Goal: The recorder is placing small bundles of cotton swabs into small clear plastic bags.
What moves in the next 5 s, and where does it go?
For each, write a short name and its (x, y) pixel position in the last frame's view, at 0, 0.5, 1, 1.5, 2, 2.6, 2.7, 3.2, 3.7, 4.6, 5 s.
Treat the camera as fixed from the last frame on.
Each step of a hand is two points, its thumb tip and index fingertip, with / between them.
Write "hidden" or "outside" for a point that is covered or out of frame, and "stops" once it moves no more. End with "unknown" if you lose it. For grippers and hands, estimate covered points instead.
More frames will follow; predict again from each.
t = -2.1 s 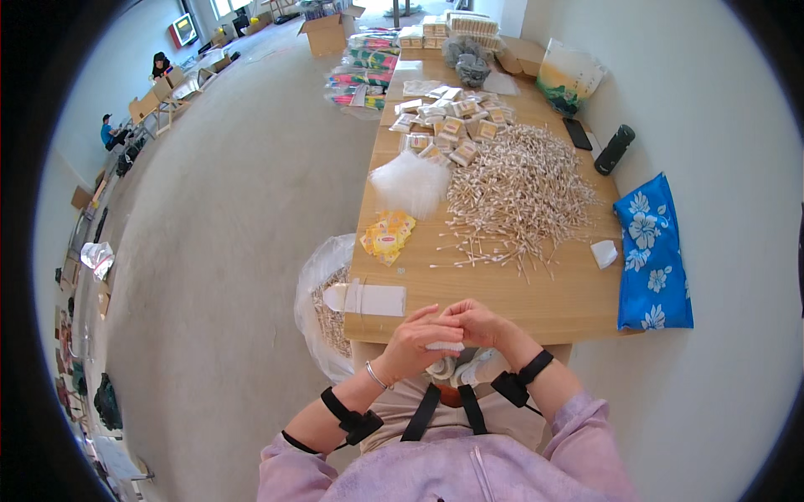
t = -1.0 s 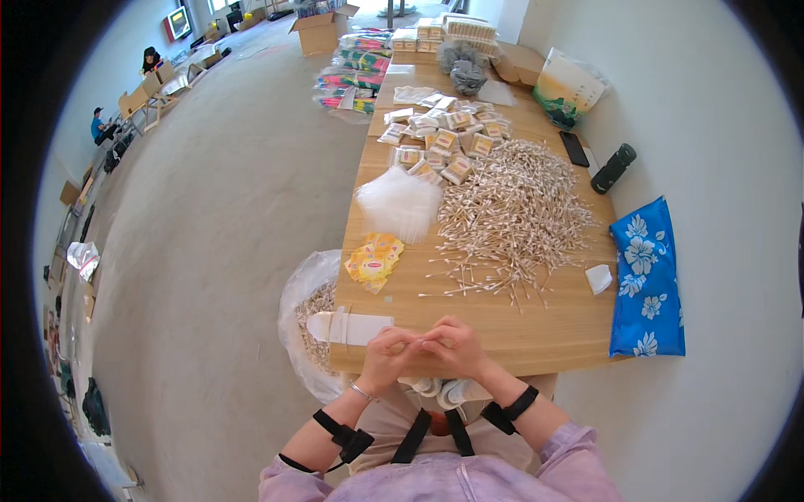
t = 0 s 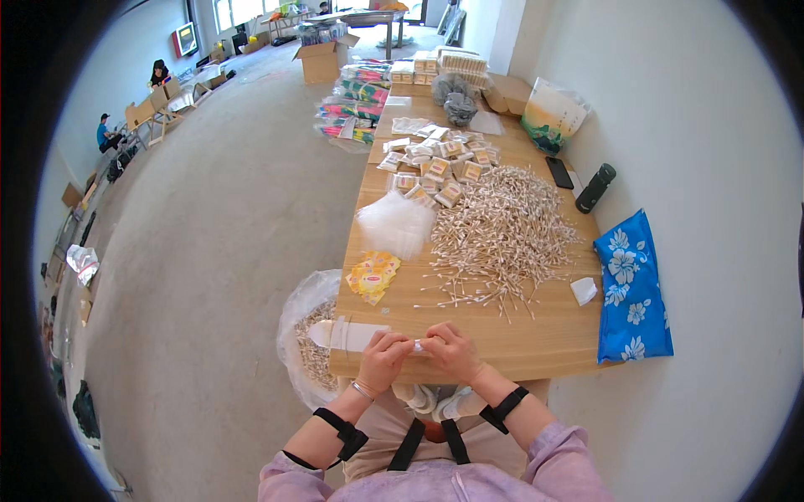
small clear bag filled with cotton swabs: (418, 348) (418, 348) (419, 349) (420, 372) (449, 193) stops
small empty clear plastic bag: hidden hidden hidden hidden hidden (399, 238) (398, 239) (368, 281) (321, 331) stops
left hand: (408, 350)/(412, 345) (402, 360)/(413, 345) (409, 346)/(408, 342) (389, 345)/(389, 339) (386, 344)/(382, 337) (387, 345)/(384, 340) (389, 344)/(386, 340) (366, 321)/(348, 311) (328, 340)/(317, 332) (308, 331)/(307, 329) (323, 339)/(317, 335)
right hand: (429, 349)/(426, 345) (432, 356)/(427, 347) (431, 353)/(422, 347) (424, 351)/(425, 352) (448, 231)/(449, 229) (404, 243)/(409, 235) (410, 234)/(415, 230) (382, 276)/(385, 272) (324, 326)/(327, 315) (326, 329)/(325, 323) (326, 327)/(328, 324)

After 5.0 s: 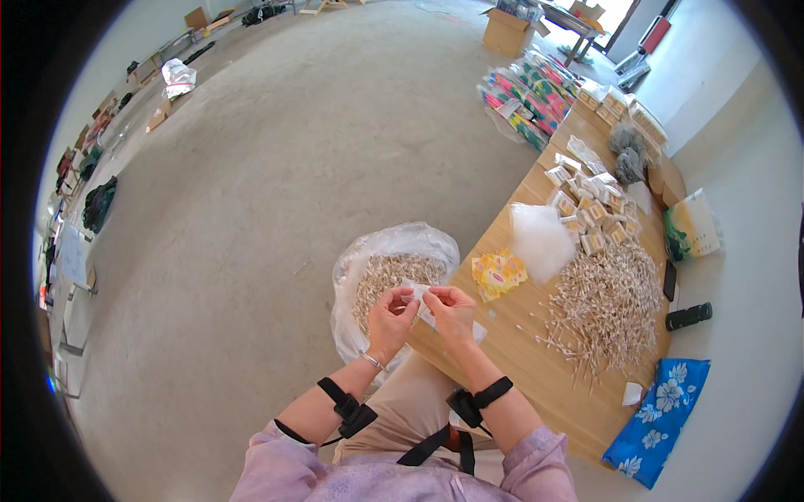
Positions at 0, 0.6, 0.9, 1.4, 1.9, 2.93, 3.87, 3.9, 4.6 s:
small empty clear plastic bag: (420, 299) (416, 291) (407, 284) (409, 283) (409, 279) (406, 269) (392, 268) (391, 268) (400, 284)
left hand: (415, 302)/(411, 294) (411, 299)/(410, 290) (410, 298)/(409, 288) (412, 295)/(395, 279) (409, 293)/(395, 281) (402, 288)/(390, 284) (391, 282)/(394, 289) (391, 284)/(395, 291) (405, 305)/(406, 312)
right hand: (425, 293)/(428, 291) (421, 301)/(421, 287) (422, 301)/(422, 294) (426, 299)/(433, 292) (426, 298)/(428, 295) (417, 300)/(417, 293) (416, 278)/(417, 279) (416, 280)/(417, 280) (424, 289)/(424, 289)

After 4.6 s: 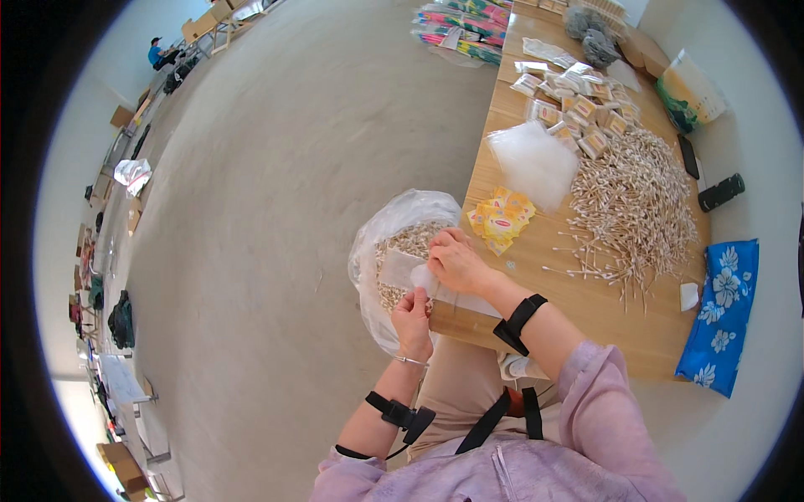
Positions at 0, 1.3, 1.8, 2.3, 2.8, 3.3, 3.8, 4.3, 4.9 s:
small empty clear plastic bag: (404, 271) (415, 274) (427, 277) stops
small bundle of cotton swabs: hidden hidden (569, 270) (574, 286) (569, 294) (568, 283) (577, 289) (568, 294) (565, 298)
left hand: (421, 287)/(426, 292) (424, 294)/(412, 294) (499, 289)/(501, 257) (552, 287)/(552, 281) (554, 299)/(560, 277) (549, 285)/(554, 271) (552, 292)/(555, 276) (554, 299)/(555, 288) (553, 302)/(553, 293)
right hand: (434, 262)/(435, 261) (449, 264)/(448, 262) (565, 283)/(573, 271) (583, 297)/(586, 291) (586, 304)/(590, 292) (623, 343)/(628, 329) (601, 325)/(598, 306) (582, 294)/(580, 289) (581, 282)/(584, 281)

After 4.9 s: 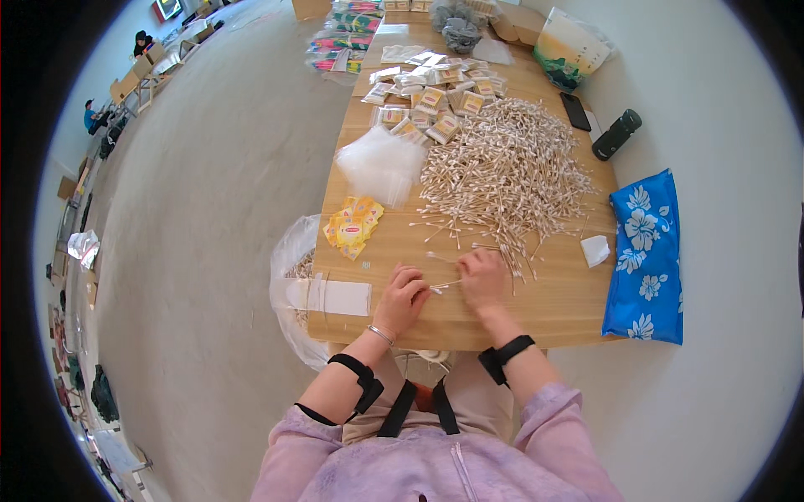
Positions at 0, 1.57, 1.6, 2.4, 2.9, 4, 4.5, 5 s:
small bundle of cotton swabs: (442, 286) (439, 273) (437, 273) (426, 272) (430, 273) (419, 274) stops
left hand: (427, 293)/(424, 284) (434, 288)/(427, 262) (434, 288)/(426, 261) (429, 282)/(418, 250) (423, 274)/(411, 248) (376, 258)/(383, 245) stops
right hand: (459, 267)/(461, 266) (457, 259)/(459, 254) (457, 260)/(459, 255) (447, 264)/(444, 259) (462, 272)/(473, 247) (441, 255)/(441, 246) (447, 249)/(445, 245) (430, 274)/(431, 263)

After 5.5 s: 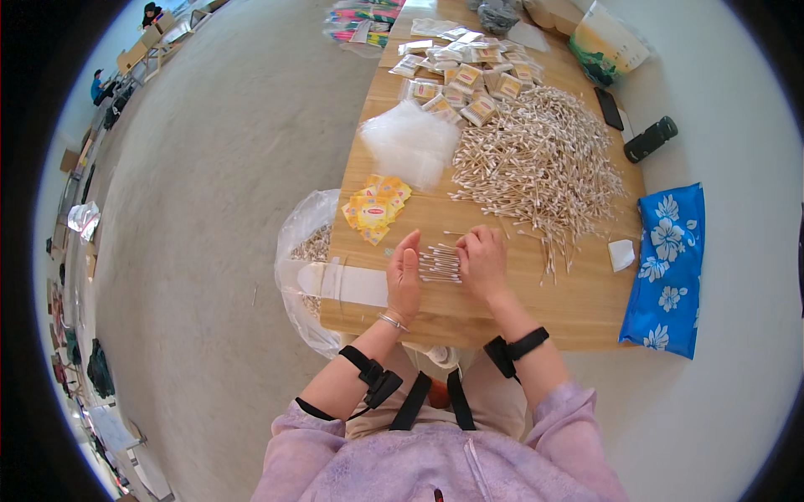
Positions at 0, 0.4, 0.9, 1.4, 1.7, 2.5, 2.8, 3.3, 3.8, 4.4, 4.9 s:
left hand: (407, 248)/(415, 232) (403, 241)/(414, 226) (403, 245)/(414, 228) (410, 249)/(421, 232) (400, 249)/(412, 231) (396, 249)/(411, 233) (400, 247)/(411, 230) (396, 252)/(412, 235) (403, 250)/(409, 235) (426, 260)/(425, 259) (422, 258)/(423, 259)
right hand: (457, 254)/(458, 250) (467, 250)/(466, 244) (456, 259)/(465, 237) (459, 255)/(466, 233) (466, 253)/(466, 239) (420, 306)/(443, 257) (451, 273)/(462, 245) (448, 269)/(449, 260) (442, 276)/(444, 272) (444, 274)/(443, 268) (444, 268)/(444, 264)

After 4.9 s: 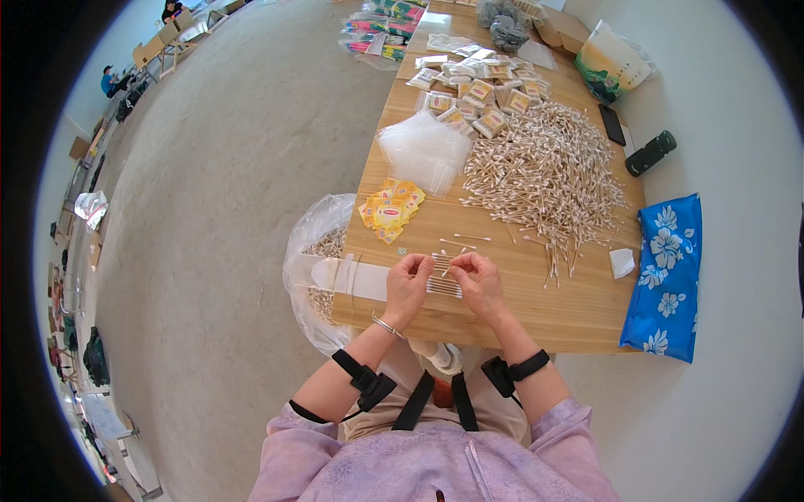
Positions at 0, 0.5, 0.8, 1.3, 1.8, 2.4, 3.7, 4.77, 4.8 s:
left hand: (433, 259)/(434, 261) (424, 258)/(428, 268) (304, 300)/(306, 307) (327, 305)/(323, 298) (433, 283)/(436, 273) (428, 279)/(428, 273) (426, 288)/(416, 272) (429, 274)/(416, 246) (427, 271)/(416, 245)
right hand: (453, 270)/(453, 266) (452, 268)/(447, 266) (477, 264)/(473, 262) (465, 264)/(457, 259) (466, 259)/(466, 257) (449, 281)/(450, 279) (450, 298)/(452, 298) (454, 277)/(456, 266) (454, 278)/(455, 266)

